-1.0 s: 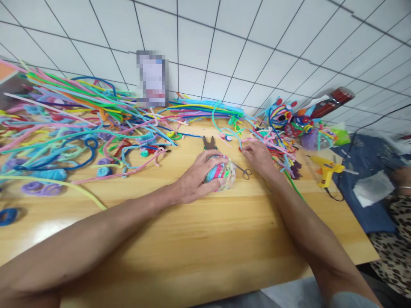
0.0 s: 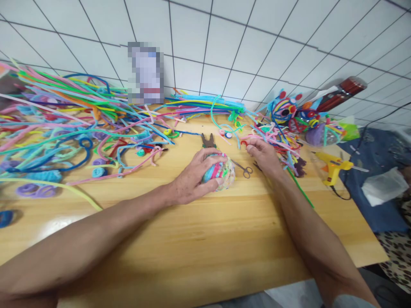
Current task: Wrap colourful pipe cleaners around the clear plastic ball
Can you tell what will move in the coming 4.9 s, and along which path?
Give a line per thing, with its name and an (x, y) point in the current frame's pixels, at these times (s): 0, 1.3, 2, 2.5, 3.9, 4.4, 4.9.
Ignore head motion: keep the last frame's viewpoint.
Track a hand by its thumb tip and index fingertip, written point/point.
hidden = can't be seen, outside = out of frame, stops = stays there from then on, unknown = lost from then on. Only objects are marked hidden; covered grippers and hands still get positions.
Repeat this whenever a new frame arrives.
left hand: (219, 182)/(230, 161) (220, 185)/(230, 163) (221, 179)/(228, 158) (218, 176)/(225, 154) (222, 191)/(235, 164) unknown
right hand: (246, 147)/(244, 147) (248, 148)/(245, 147) (244, 154)/(247, 168) (229, 187)/(232, 172) (220, 196)/(224, 178) (221, 194)/(222, 178) (221, 195)/(220, 178)

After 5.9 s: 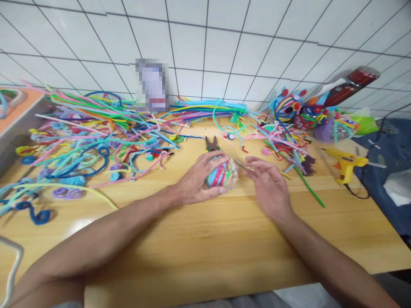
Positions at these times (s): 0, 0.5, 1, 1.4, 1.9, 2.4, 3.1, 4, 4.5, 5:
pipe-cleaner-wrapped plastic ball: (223, 174) (220, 174) (213, 177) stops
left hand: (224, 192)/(231, 159) (222, 175)/(225, 157) (231, 182)/(228, 179) (226, 176)/(224, 180) (219, 174)/(217, 181) (224, 174)/(224, 176) (222, 171)/(219, 176) (219, 168)/(214, 176) (205, 161)/(194, 170) (186, 137)/(184, 131)
right hand: (260, 174)/(250, 166) (273, 163)/(259, 164) (256, 181)/(231, 179) (252, 174)/(229, 173) (254, 170)/(230, 169) (252, 173)/(228, 171) (253, 171)/(229, 172) (224, 197)/(215, 181) (227, 190)/(212, 186) (212, 207)/(205, 205)

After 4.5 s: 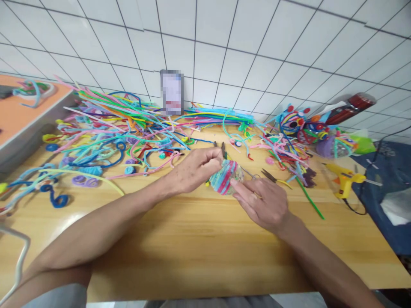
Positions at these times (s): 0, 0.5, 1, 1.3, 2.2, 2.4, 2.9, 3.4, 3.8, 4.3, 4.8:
pipe-cleaner-wrapped plastic ball: (227, 177) (227, 177) (227, 177) (230, 169) (227, 164) stops
left hand: (220, 162)/(211, 169) (199, 140)/(198, 134) (206, 138)/(207, 145) (196, 145)/(198, 142) (203, 157)/(198, 160) (202, 153)/(194, 163) (208, 157)/(196, 160) (232, 211)/(219, 215) (175, 164)/(171, 164) (180, 155)/(173, 162) (181, 159)/(177, 155)
right hand: (236, 191)/(225, 185) (220, 206)/(215, 203) (225, 194)/(236, 156) (225, 180)/(238, 149) (251, 194)/(258, 170) (251, 197)/(255, 176) (238, 207)/(231, 197) unknown

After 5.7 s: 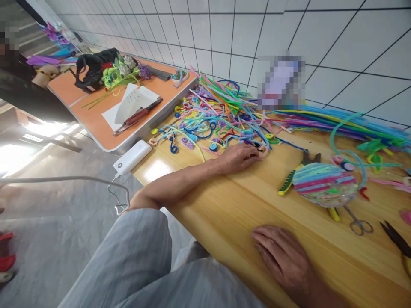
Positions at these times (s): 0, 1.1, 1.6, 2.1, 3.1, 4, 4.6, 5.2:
left hand: (261, 159)/(258, 160) (186, 104)/(187, 104) (216, 120)/(217, 120) (216, 110)/(219, 112) (230, 127)/(233, 127) (238, 139)/(240, 141) (257, 141)/(261, 143) (262, 125)/(267, 126)

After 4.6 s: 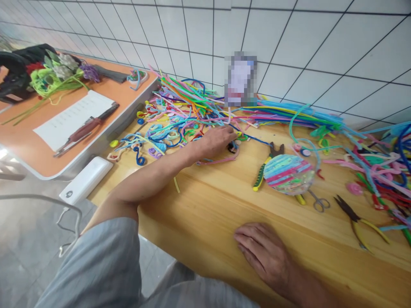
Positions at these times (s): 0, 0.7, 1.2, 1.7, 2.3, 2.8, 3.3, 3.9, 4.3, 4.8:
short red pipe cleaner: hidden hidden (209, 138) (205, 135) (199, 131) (195, 132) (193, 135) hidden hidden hidden
left hand: (228, 140)/(232, 141) (229, 124)/(234, 124) (196, 130)/(202, 130) unknown

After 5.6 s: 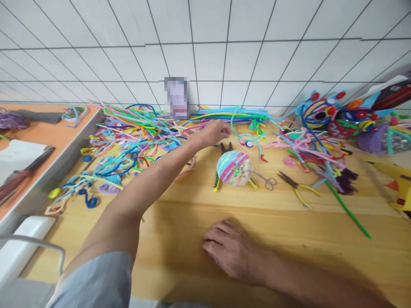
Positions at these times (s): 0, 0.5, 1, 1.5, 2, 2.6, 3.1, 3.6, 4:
short orange pipe cleaner: hidden hidden hidden hidden hidden hidden hidden (141, 132) (130, 133)
left hand: (225, 136)/(229, 137) (221, 137)/(225, 138) (219, 134)/(225, 136) (157, 139)/(158, 141) (153, 140)/(155, 140) (150, 132)/(150, 129) unknown

